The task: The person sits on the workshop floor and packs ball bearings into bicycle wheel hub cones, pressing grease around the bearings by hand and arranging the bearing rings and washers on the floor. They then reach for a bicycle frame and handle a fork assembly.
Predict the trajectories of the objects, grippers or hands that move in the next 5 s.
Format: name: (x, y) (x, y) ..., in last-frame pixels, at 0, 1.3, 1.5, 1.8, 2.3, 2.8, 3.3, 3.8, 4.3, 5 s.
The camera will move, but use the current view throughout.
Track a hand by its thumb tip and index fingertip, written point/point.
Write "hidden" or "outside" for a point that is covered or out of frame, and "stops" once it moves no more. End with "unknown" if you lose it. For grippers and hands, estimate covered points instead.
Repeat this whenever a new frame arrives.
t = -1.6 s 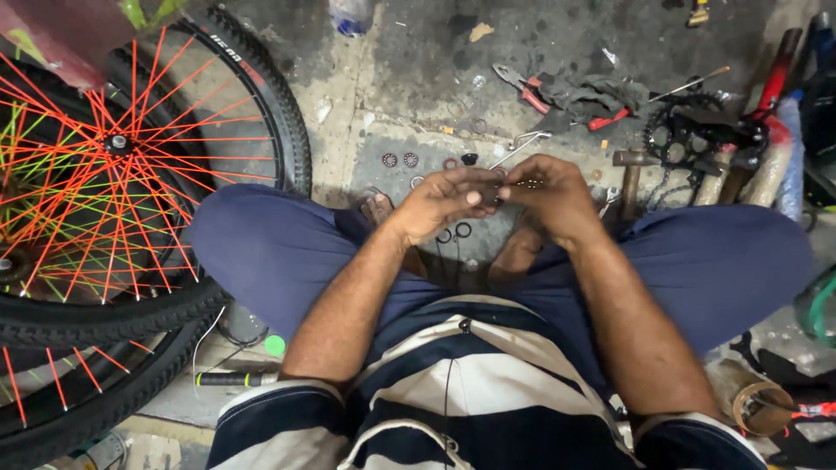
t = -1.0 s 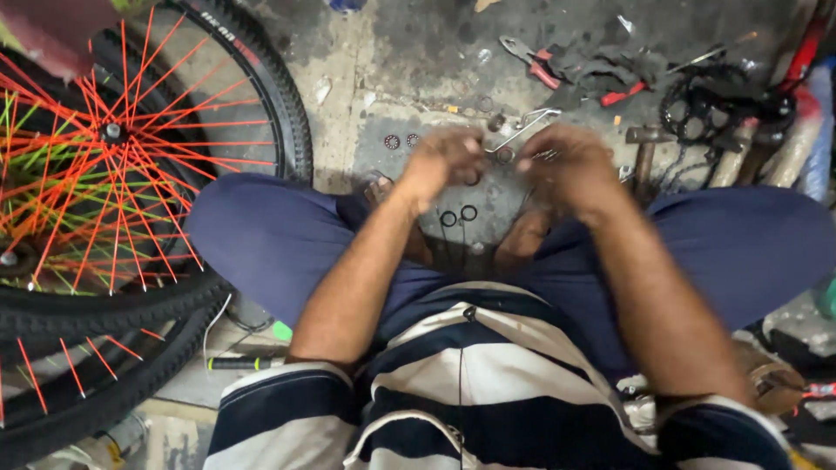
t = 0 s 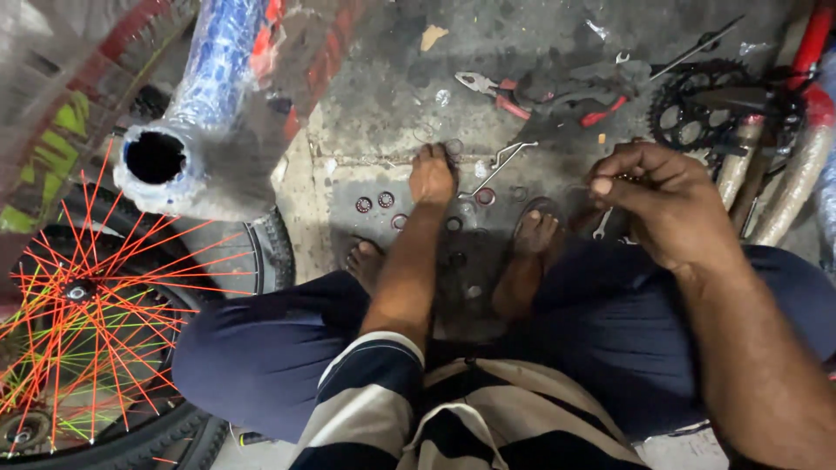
greased ball bearing ring: hidden (529, 249) (527, 253) (524, 262) (428, 200) (422, 216) hidden hidden hidden hidden
greased ball bearing ring: (430, 197) (430, 197) (430, 197) (430, 197) (430, 197) (430, 197) (432, 197) (467, 204) (479, 258) (483, 255)
handful of small steel balls: (630, 176) (586, 224) (584, 234) (578, 236) (588, 226) (563, 225) (529, 236) (549, 219) hidden hidden
left hand: (455, 155)/(439, 131) (507, 255)/(536, 218) (505, 261)/(534, 224) (503, 268)/(535, 231) (444, 210)/(433, 176) (429, 216)/(422, 195) (437, 199)/(425, 183) (468, 216)/(456, 191) (476, 272)/(473, 231) (477, 261)/(479, 232)
right hand: (599, 185)/(602, 178) (552, 238)/(554, 214) (551, 257)/(552, 226) (549, 259)/(547, 230) (558, 233)/(559, 222) (531, 234)/(534, 221) (532, 255)/(517, 245) (528, 236)/(523, 224) (514, 257)/(507, 246) (506, 254)/(499, 241)

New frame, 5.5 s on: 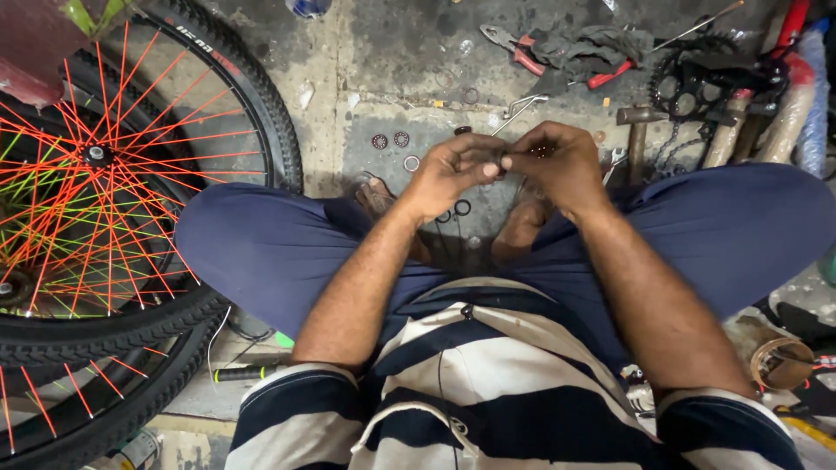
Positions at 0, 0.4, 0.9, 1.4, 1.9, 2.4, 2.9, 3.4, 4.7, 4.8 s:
right hand: (507, 161)/(514, 150) (523, 155)/(514, 145) (519, 158)/(514, 147) (518, 162)/(523, 147) (526, 156)/(521, 146) (516, 162)/(510, 151) (513, 163)/(519, 154) (516, 162)/(512, 151) (544, 156)/(533, 144) (537, 154)/(535, 144)

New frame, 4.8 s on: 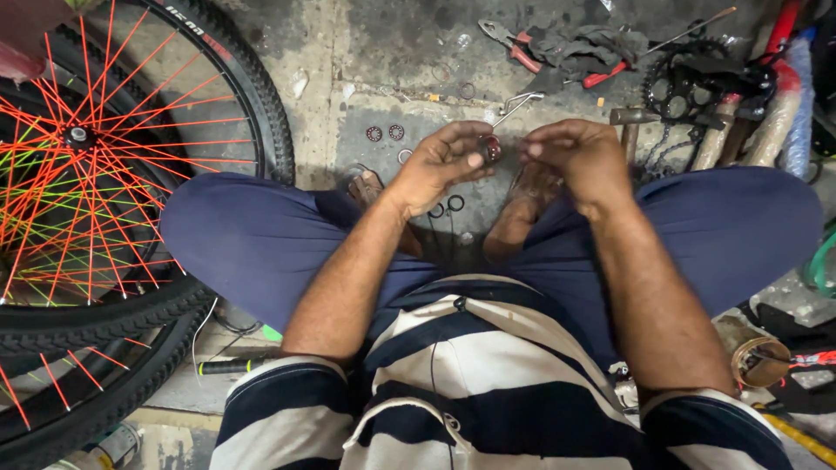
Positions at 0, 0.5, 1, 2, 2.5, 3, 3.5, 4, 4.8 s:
greased ball bearing ring: (492, 149) (498, 155) (496, 158) (491, 160) (491, 164) (492, 163) (494, 158) (452, 165) (402, 185)
left hand: (478, 159)/(489, 132) (481, 160)/(492, 142) (481, 159)/(493, 142) (478, 159)/(494, 141) (480, 160)/(495, 143) (476, 160)/(496, 139) (469, 144)/(480, 121) (344, 95)/(327, 86) (294, 94)/(274, 75)
right hand: (533, 150)/(531, 140) (513, 155)/(508, 145) (509, 161)/(507, 148) (512, 158)/(510, 143) (504, 164)/(507, 150) (503, 171)/(505, 141) (497, 179)/(500, 139) (465, 181)/(455, 155) (455, 121)/(452, 101)

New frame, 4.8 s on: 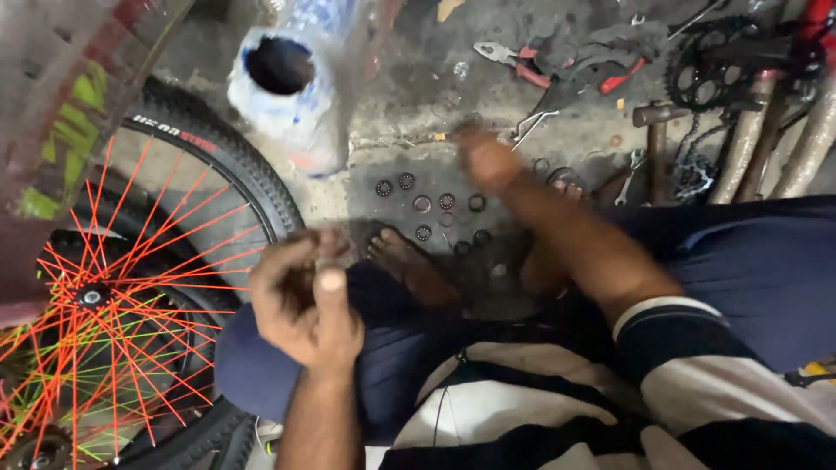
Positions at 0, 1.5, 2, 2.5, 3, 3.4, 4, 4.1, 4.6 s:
left hand: (329, 268)/(299, 244) (341, 193)/(320, 186) (446, 229)/(429, 213) (353, 167)/(241, 148) (241, 57)/(165, 16) (237, 62)/(178, 33) (204, 64)/(72, 35) (268, 85)/(156, 58) outside
right hand: (466, 154)/(458, 132) outside outside (778, 152)/(793, 153) (812, 170)/(821, 171) outside outside outside outside

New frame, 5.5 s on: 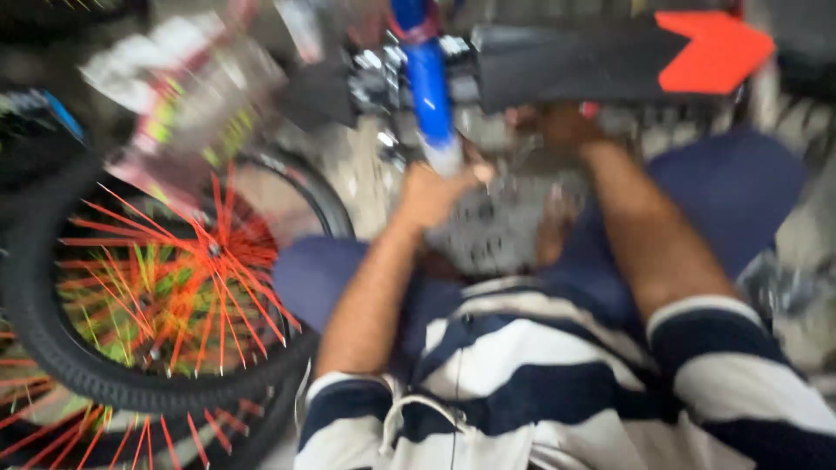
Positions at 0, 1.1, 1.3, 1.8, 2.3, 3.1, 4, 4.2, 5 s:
blue bicycle fork with black and orange mudguard: (421, 59) (493, 87) (495, 75) (491, 73) (506, 91) (521, 98) (514, 87) (514, 85) (531, 48)
dark metal bearing race: hidden hidden hidden hidden outside outside (530, 70) (532, 68) hidden
left hand: (483, 176)/(474, 165) (511, 174)/(494, 183) (511, 166)/(486, 178) (511, 155)/(498, 166) (511, 172)/(494, 185) (520, 181)/(504, 165) (523, 177)/(512, 163) (523, 178)/(513, 162) (528, 191)/(514, 162)
right hand: (502, 117)/(510, 95) (526, 156)/(530, 150) (528, 170)/(527, 163) (541, 200)/(536, 183) outside outside (548, 66)/(552, 46) (540, 74)/(543, 53) (548, 92)/(545, 105)

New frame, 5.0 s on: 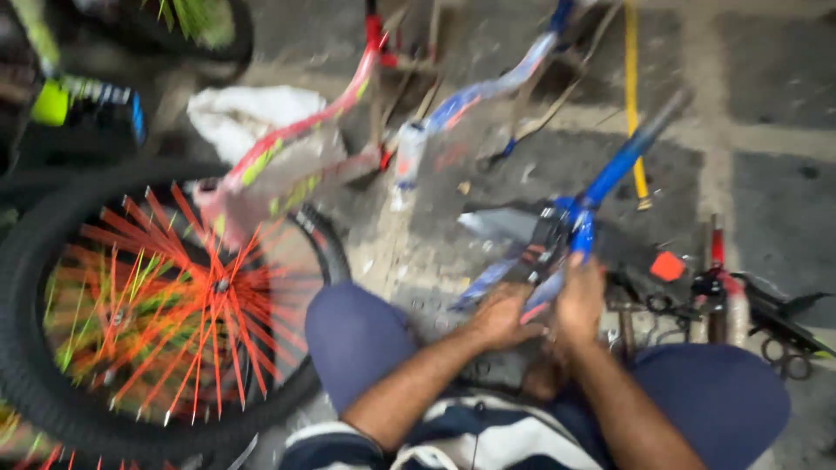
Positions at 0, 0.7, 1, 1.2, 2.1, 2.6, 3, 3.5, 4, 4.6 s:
blue bicycle fork with black and orange mudguard: (575, 222) (601, 234) (586, 239) (601, 237) (611, 220) (546, 254) (536, 259) (548, 252) (523, 256) (516, 214)
black bearing cup: hidden (485, 296) (485, 296) (485, 296) (496, 228) (500, 164) (525, 178) (550, 238) (519, 240) (525, 194)
left hand: (537, 332)/(529, 302) (472, 233)/(467, 225) (467, 248)/(464, 241) (479, 290)/(477, 281) (494, 242)/(490, 237) (491, 185)/(479, 152) (512, 201)/(499, 153) (511, 230)/(502, 177) (398, 158)/(374, 147) (418, 161)/(396, 142)
right hand: (577, 258)/(568, 265) (614, 254)/(615, 236) (597, 244)/(593, 254) (608, 241)/(610, 258) (615, 245)/(613, 258) (552, 270)/(556, 278) (540, 274)/(550, 284) (553, 268)/(562, 281) (532, 270)/(538, 278) (550, 224)/(535, 238)

